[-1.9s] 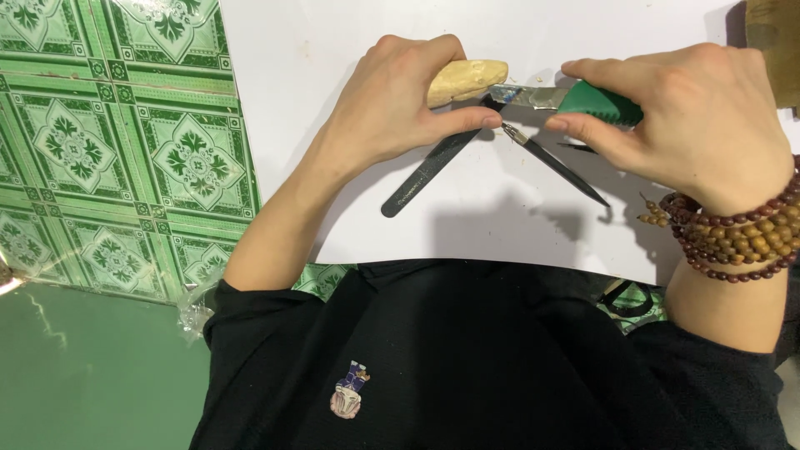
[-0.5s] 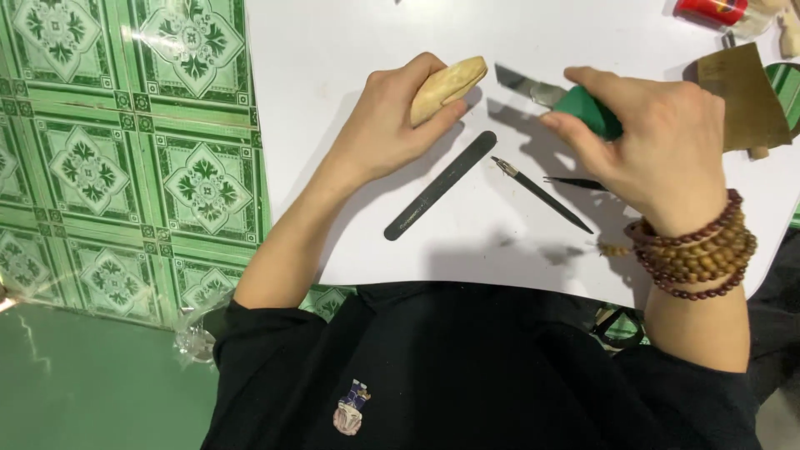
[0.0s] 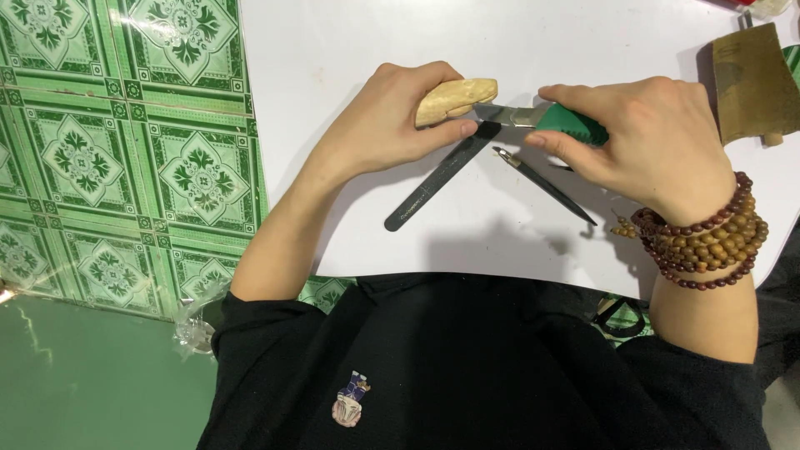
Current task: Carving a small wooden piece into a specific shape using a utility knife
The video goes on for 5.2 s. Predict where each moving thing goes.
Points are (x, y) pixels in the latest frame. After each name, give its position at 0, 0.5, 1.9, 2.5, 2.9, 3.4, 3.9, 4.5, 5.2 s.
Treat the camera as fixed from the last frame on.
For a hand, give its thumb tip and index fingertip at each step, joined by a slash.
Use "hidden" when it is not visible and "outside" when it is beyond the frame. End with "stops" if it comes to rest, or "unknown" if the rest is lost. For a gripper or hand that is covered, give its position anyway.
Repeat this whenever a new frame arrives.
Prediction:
pale carved wooden piece: (455, 100) (464, 105) (455, 107) (455, 88) (454, 95) (458, 101) (458, 81) (458, 73) (457, 82)
green-handled utility knife: (556, 121) (563, 125) (553, 128) (601, 65) (565, 121) (555, 124) (543, 112) (595, 68) (562, 109)
left hand: (475, 122)/(461, 105) (498, 138)/(455, 108) (489, 132)/(435, 113) (481, 100)/(450, 90) (479, 126)/(456, 95) (489, 134)/(458, 98) (485, 108)/(438, 76) (477, 95)/(454, 80) (471, 95)/(464, 86)
right hand: (534, 136)/(550, 92) (541, 143)/(554, 98) (529, 144)/(551, 95) (563, 81)/(606, 29) (544, 136)/(555, 90) (533, 137)/(553, 90) (508, 126)/(545, 67) (564, 74)/(596, 41) (537, 126)/(561, 81)

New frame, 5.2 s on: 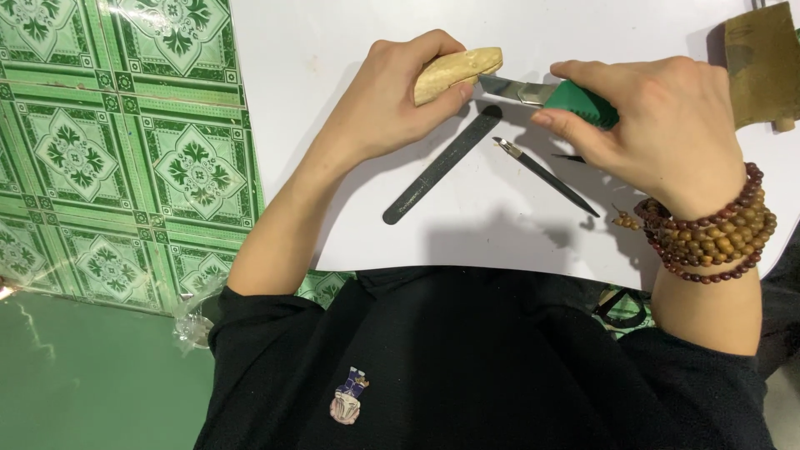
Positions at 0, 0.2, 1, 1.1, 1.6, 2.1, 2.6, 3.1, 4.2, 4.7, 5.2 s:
pale carved wooden piece: (456, 72) (459, 77) (453, 59) (450, 58) (447, 69) (462, 90) (468, 115) (466, 127) (467, 149) (465, 151) (465, 161)
green-handled utility knife: (565, 99) (562, 100) (545, 82) (545, 80) (544, 89) (600, 88) (590, 121) (597, 130) (584, 150) (580, 148) (572, 153)
left hand: (470, 86)/(464, 76) (481, 98)/(464, 72) (483, 69)/(435, 55) (482, 68)/(434, 56) (489, 85)/(428, 72) (481, 100)/(481, 85) (470, 102)/(494, 111) (470, 112)/(493, 131) (472, 138)/(501, 152) (473, 135)/(499, 156) (470, 146)/(503, 156)
right hand: (539, 117)/(563, 70) (537, 116)/(564, 68) (510, 95)/(562, 37) (505, 93)/(559, 35) (502, 105)/(550, 41) (579, 101)/(573, 62) (587, 133)/(552, 97) (598, 141)/(560, 109) (585, 162)/(543, 135) (579, 160)/(540, 128) (580, 170)/(532, 129)

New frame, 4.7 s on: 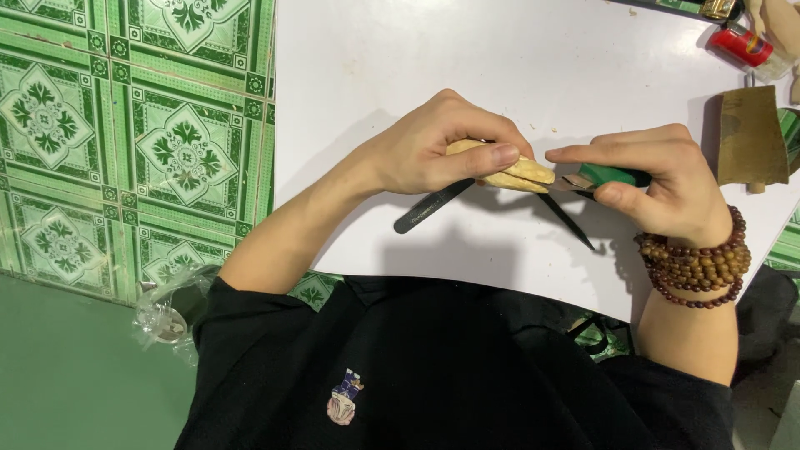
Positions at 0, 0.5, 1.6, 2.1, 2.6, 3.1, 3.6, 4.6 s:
pale carved wooden piece: (501, 166) (501, 176) (485, 129) (487, 112) (491, 101) (483, 118) (490, 107) (493, 87)
green-handled utility knife: (595, 179) (589, 182) (580, 151) (574, 141) (608, 100) (577, 144) (561, 140) (579, 132)
left hand: (516, 153)/(528, 176) (514, 162)/(534, 176) (516, 153)/(479, 118) (514, 140)/(476, 104) (524, 120)/(475, 101) (513, 158)/(472, 123) (517, 137)/(472, 109) (517, 120)/(484, 88)
right hand: (596, 189)/(558, 156) (597, 198)/(551, 156) (551, 164)/(575, 120) (533, 154)/(582, 131) (567, 112)/(613, 107) (553, 158)/(565, 134) (529, 153)/(566, 115) (545, 142)/(581, 111)

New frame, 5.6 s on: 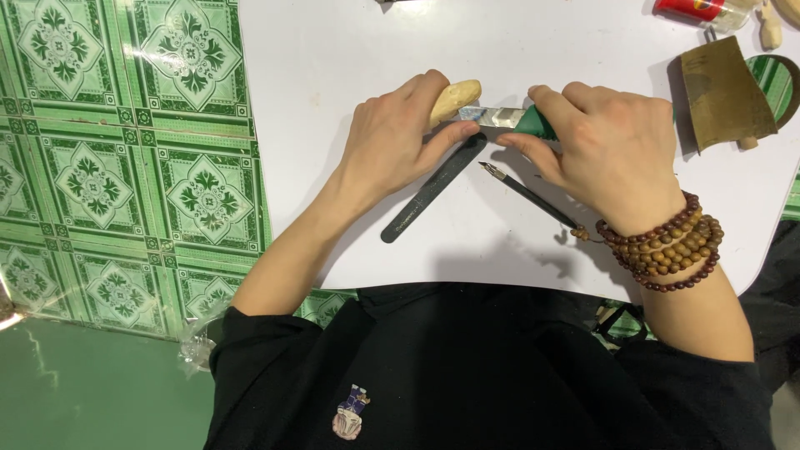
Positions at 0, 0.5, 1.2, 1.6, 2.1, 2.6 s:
pale carved wooden piece: (450, 100) (447, 97) (450, 128) (459, 161) (463, 176) (455, 146)
green-handled utility knife: (534, 121) (527, 115) (577, 129) (572, 154) (549, 163) (556, 150)
left hand: (475, 122)/(439, 100) (473, 108)/(430, 97) (481, 162)/(456, 132) (482, 203)/(468, 169) (481, 222)/(453, 200) (482, 191)/(471, 149)
right hand: (496, 140)/(546, 104) (487, 125)/(544, 101) (555, 143)/(552, 115) (560, 168)/(533, 153) (545, 174)/(512, 163) (528, 164)/(534, 142)

